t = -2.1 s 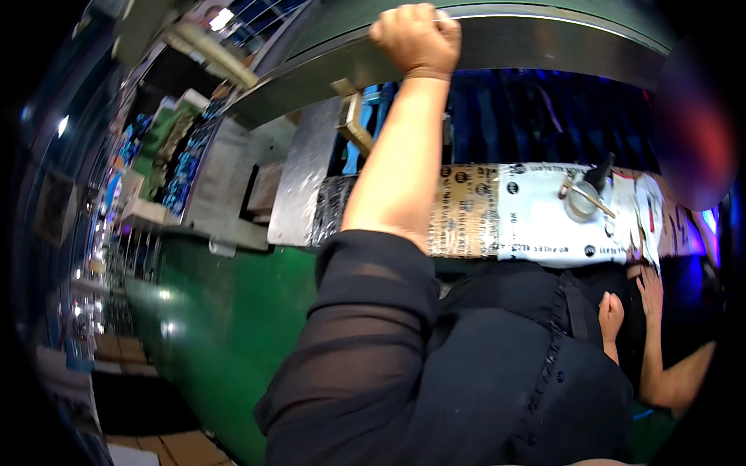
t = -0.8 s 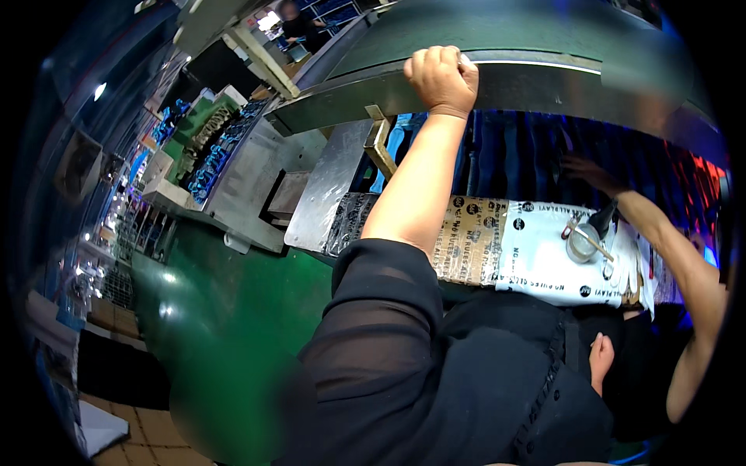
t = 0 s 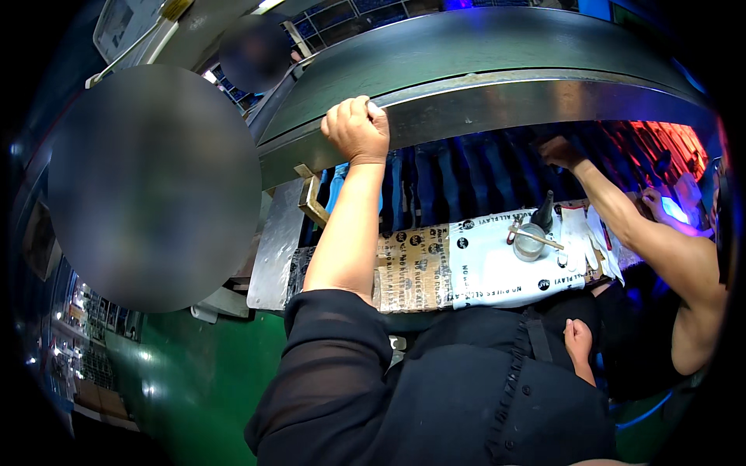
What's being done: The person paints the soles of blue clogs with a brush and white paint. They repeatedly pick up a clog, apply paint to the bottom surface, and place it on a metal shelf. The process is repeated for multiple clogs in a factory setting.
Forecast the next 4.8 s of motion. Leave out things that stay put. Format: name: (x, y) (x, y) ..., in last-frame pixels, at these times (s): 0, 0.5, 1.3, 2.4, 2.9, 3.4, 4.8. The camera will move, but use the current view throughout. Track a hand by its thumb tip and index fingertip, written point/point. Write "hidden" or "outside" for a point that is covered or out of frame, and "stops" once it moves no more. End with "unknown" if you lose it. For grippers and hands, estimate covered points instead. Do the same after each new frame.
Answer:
wooden-handled paint brush: (537, 238) (537, 238) (537, 238) (558, 260) (564, 261) (567, 263) (557, 274)
left hand: (373, 105)/(368, 101) (370, 108)/(364, 103) (366, 102)/(363, 95) (364, 103)/(359, 96) (359, 102)/(353, 96) (360, 102)/(354, 96) (368, 316)/(364, 314)
right hand: (569, 321)/(571, 334) (566, 323)/(570, 335) (552, 256)/(549, 256) (576, 263)/(564, 264) (578, 268)/(570, 263) (581, 267)/(573, 264) (578, 274)/(568, 275)

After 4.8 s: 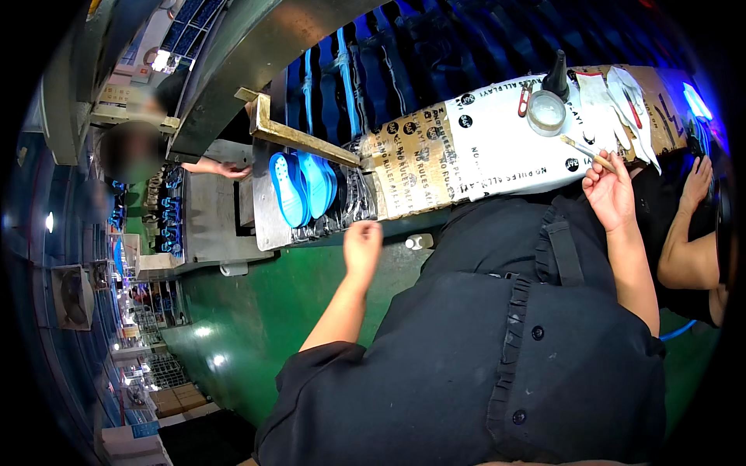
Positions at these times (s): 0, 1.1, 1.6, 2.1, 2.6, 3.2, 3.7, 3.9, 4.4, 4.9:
wooden-handled paint brush: (589, 154) (564, 157) (577, 165) (591, 171) (596, 121) (562, 109) (575, 105) (583, 99) (584, 104) (564, 151)
blue clog sole: (315, 184) (285, 185) (332, 234) (402, 172) (421, 147) (433, 156) (430, 147) (429, 141) (389, 108) (402, 69)
blue clog sole: (287, 189) hidden hidden (375, 152) stops
left hand: (376, 227)/(372, 226) (285, 205)/(288, 208) (319, 270)/(323, 262) (367, 204)/(372, 199) (403, 193)/(410, 197) (412, 213)/(412, 210) (408, 180)/(410, 205) (407, 171)/(419, 186) (421, 156)/(412, 142) (460, 142)/(448, 125)
right hand: (611, 153)/(600, 154) (582, 149)/(570, 153) (589, 159)/(578, 161) (602, 165)/(589, 163) (593, 110)/(582, 118) (552, 101)/(555, 107) (566, 95)/(565, 105) (575, 87)/(570, 98) (581, 88)/(572, 99) (561, 132)/(553, 143)

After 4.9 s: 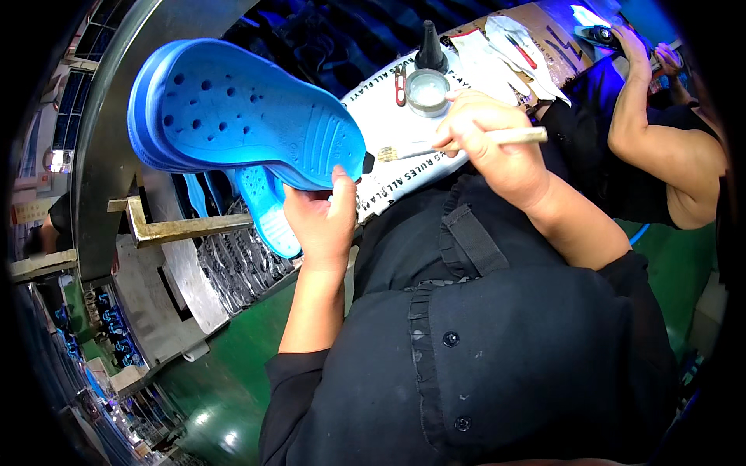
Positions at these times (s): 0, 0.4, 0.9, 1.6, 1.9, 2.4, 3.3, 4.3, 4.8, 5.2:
wooden-handled paint brush: (462, 143) (445, 160) (440, 155) (447, 156) (451, 152) (443, 161) (510, 122) (515, 107) (520, 119) (510, 119)
blue clog sole: (247, 119) (251, 114) (258, 110) (261, 112) (263, 110) (261, 112) (232, 119) hidden hidden hidden
left hand: (340, 171)/(321, 156) (347, 172)/(319, 153) (354, 176)/(325, 156) (352, 177)/(331, 162) (353, 176)/(337, 163) (352, 173)/(335, 161) (323, 169)/(282, 141) (261, 211)/(241, 200) (264, 234)/(259, 236) (270, 219)/(275, 217)
right hand: (452, 123)/(446, 136) (423, 153)/(427, 160) (413, 146)/(420, 154) (413, 156)/(428, 159) (417, 153)/(431, 155) (411, 157)/(425, 162) (484, 104)/(481, 126) (513, 85)/(497, 106) (517, 96)/(503, 115) (506, 98)/(493, 117)

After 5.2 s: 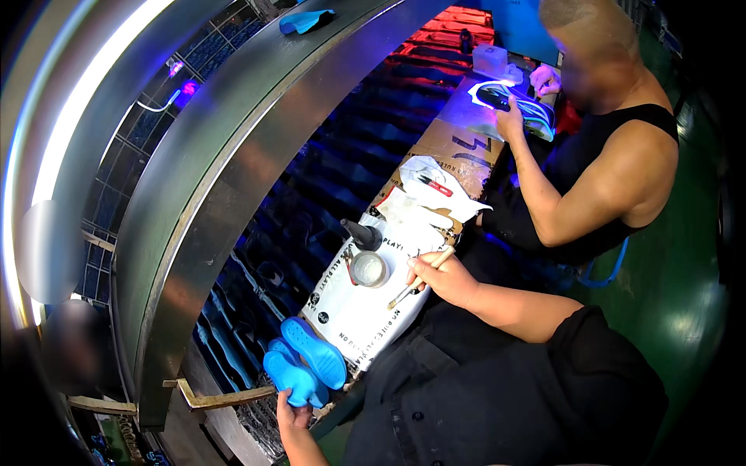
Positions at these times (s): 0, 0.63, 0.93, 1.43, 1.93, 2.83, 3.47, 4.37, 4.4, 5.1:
wooden-handled paint brush: (422, 277) (418, 311) (410, 327) (404, 325) (409, 325) (397, 328) (418, 308) (451, 276) (441, 280) (409, 312)
blue clog sole: (291, 377) (298, 307) (294, 307) (290, 307) (285, 315) (277, 324) (277, 323) (346, 17) (346, 17) hidden
left hand: (287, 389)/(291, 386) (333, 344)/(306, 325) (337, 341)/(303, 325) (337, 343)/(302, 327) (335, 346)/(299, 332) (325, 344)/(295, 333) (324, 345)/(294, 333) (443, 357)/(496, 300) (438, 390)/(504, 323) outside
right hand: (411, 265)/(409, 282) (404, 302)/(409, 312) (390, 331)/(400, 328) (387, 323)/(397, 325) (388, 331)/(398, 325) (383, 326)/(392, 325) (401, 302)/(409, 306) (429, 270)/(437, 281) (426, 273)/(434, 284) (395, 298)/(404, 311)

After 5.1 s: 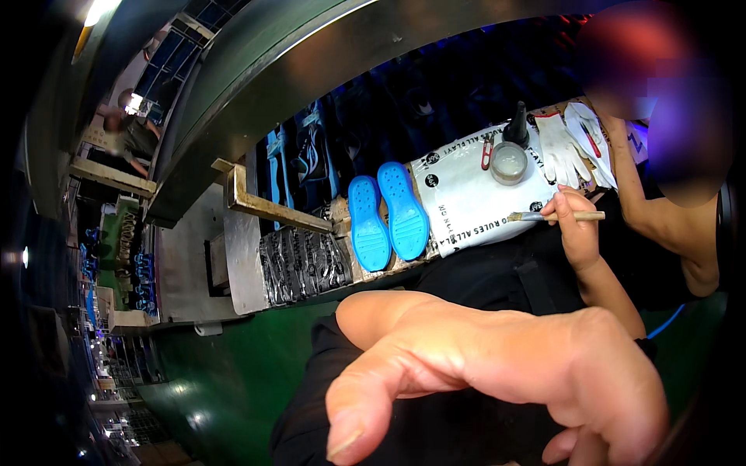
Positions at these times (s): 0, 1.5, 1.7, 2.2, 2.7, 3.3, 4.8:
wooden-handled paint brush: (557, 217) (533, 154) (533, 158) (545, 185) (529, 214) (538, 211) (533, 219)
blue clog sole: (403, 211) (405, 222) (413, 215) (389, 159) (399, 146) (406, 140) (387, 139)
left hand: outside (398, 246)/(399, 245) (409, 241)/(411, 244) (439, 204)/(426, 187) (453, 208)/(441, 191) (455, 210)/(443, 191) (449, 206)/(433, 186)
right hand: (558, 194)/(549, 214) (523, 145)/(526, 153) (526, 145)/(526, 156) (546, 167)/(535, 180) (517, 205)/(520, 210) (522, 201)/(525, 210) (518, 211)/(519, 211)

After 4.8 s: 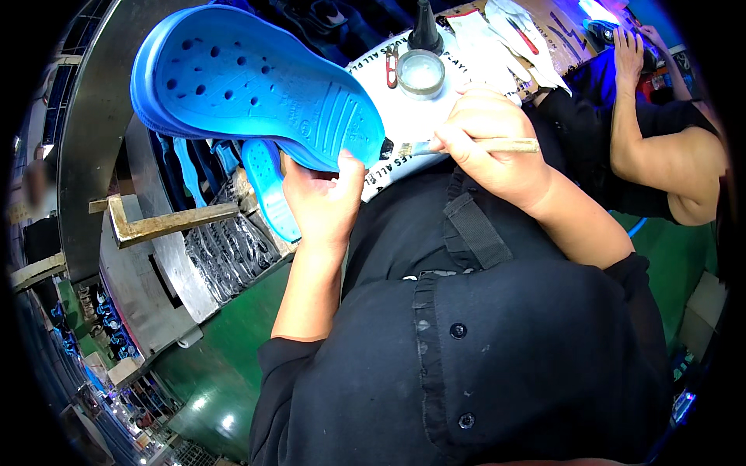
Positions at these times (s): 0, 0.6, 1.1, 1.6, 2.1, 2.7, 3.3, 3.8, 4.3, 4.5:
wooden-handled paint brush: (466, 147) (458, 153) (493, 128) (540, 102) (531, 104) (494, 111) (505, 115) (459, 140) (467, 139) (462, 149)
blue clog sole: (259, 91) (257, 87) (223, 127) outside hidden hidden hidden hidden hidden hidden
blue clog sole: (269, 191) (269, 191) (269, 191) (269, 191) (269, 191) (264, 169) (286, 97) (291, 81) stops
left hand: (347, 151)/(321, 132) (351, 155)/(331, 138) (323, 156)/(286, 134) unknown
right hand: (441, 141)/(444, 140) (431, 150)/(439, 150) (468, 120)/(471, 130) (537, 81)/(522, 98) (530, 82)/(513, 98) (487, 88)/(473, 108) (499, 88)/(483, 112) (438, 126)/(445, 140) (442, 127)/(449, 138) (436, 138)/(444, 147)

